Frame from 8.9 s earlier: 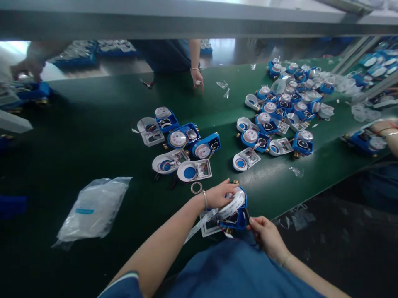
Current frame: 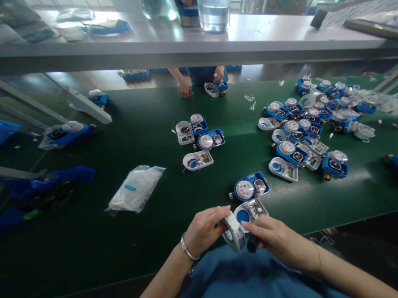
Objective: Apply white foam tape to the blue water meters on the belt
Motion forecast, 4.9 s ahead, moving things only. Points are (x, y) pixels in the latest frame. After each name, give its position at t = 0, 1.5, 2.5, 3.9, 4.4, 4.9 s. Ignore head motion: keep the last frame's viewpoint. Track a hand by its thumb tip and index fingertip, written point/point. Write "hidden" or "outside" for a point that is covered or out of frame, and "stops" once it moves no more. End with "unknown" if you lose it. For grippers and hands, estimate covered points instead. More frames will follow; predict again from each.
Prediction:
white foam tape roll: (233, 231) (239, 220) (216, 214) (207, 213) (203, 220) (212, 225)
blue water meter with white cover: (250, 189) (248, 186) (248, 182) (270, 138) stops
blue water meter with white cover: (210, 141) (210, 141) (210, 141) (212, 155) (227, 191) hidden
left hand: (229, 226)/(231, 215) (236, 212)/(242, 206) (213, 206)/(219, 199) (200, 210)/(205, 202) (199, 217)/(202, 210) (213, 220)/(215, 210)
right hand: (258, 245)/(243, 226) (258, 173)/(257, 173) (245, 199)/(240, 182) (221, 146)/(219, 149) (233, 176)/(235, 178) unknown

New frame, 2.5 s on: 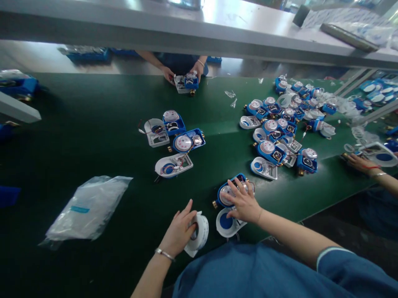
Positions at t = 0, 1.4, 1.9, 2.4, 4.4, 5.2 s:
white foam tape roll: (197, 234) (187, 234) (182, 243) (193, 250) hidden (216, 216)
blue water meter with white cover: (232, 192) (254, 141) stops
blue water meter with white cover: (188, 142) (190, 159) (209, 202) hidden (226, 219) (233, 209)
left hand: (194, 225)/(201, 215) (178, 233)/(184, 220) (177, 242)/(181, 230) (194, 244)/(197, 229) unknown
right hand: (230, 211)/(224, 193) (202, 152)/(200, 155) (216, 186)/(218, 187) unknown

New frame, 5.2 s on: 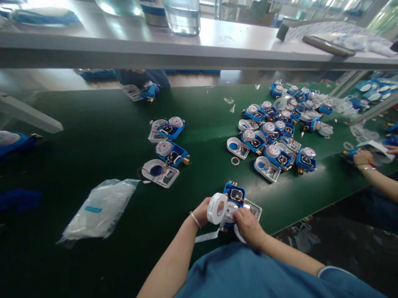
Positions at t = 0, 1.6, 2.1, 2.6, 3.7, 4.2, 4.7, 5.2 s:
white foam tape roll: (217, 209) (188, 207) (210, 256) (221, 230) (256, 230) (270, 235) (273, 246) (255, 246)
left hand: (226, 207)/(229, 202) (201, 204)/(212, 196) (221, 250)/(233, 239) (229, 226)/(244, 223) (246, 224)/(248, 210) (261, 227)/(265, 216) (257, 233)/(260, 221) (248, 235)/(251, 221)
right hand: (235, 218)/(233, 220) (256, 235)/(247, 227) (248, 223)/(242, 218) (258, 244)/(251, 231) (269, 196)/(264, 203) (297, 239)/(282, 241) (300, 258)/(281, 252) (280, 233)/(275, 229)

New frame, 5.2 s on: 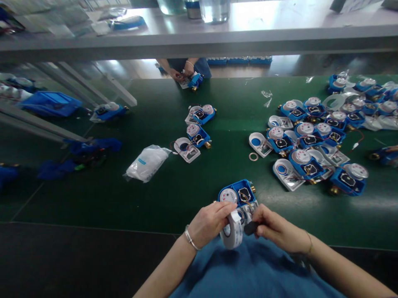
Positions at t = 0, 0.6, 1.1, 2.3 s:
white foam tape roll: (231, 229) (225, 229) (235, 235) (223, 222)
left hand: (229, 218)/(236, 208) (224, 219)/(232, 211) (234, 227)/(240, 220) (224, 211)/(229, 206)
right hand: (258, 230)/(256, 225) (245, 228)/(244, 226) (241, 208)/(242, 211) (239, 180)/(241, 184)

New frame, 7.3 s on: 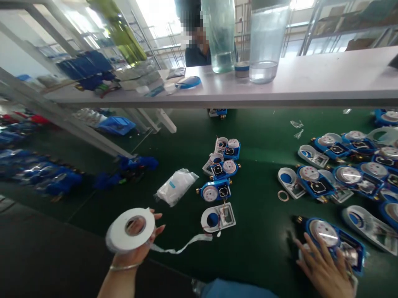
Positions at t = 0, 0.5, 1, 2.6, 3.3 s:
white foam tape roll: (131, 229) (185, 218) (218, 211) (247, 217) (241, 210)
blue water meter with white cover: (330, 242) (334, 233) stops
blue water meter with white cover: (215, 192) (215, 192) (231, 203) (252, 216) (249, 212)
right hand: (306, 260)/(300, 239) (241, 218)/(244, 212) (255, 240)/(254, 233) (268, 276)/(265, 273) (268, 219)/(269, 219)

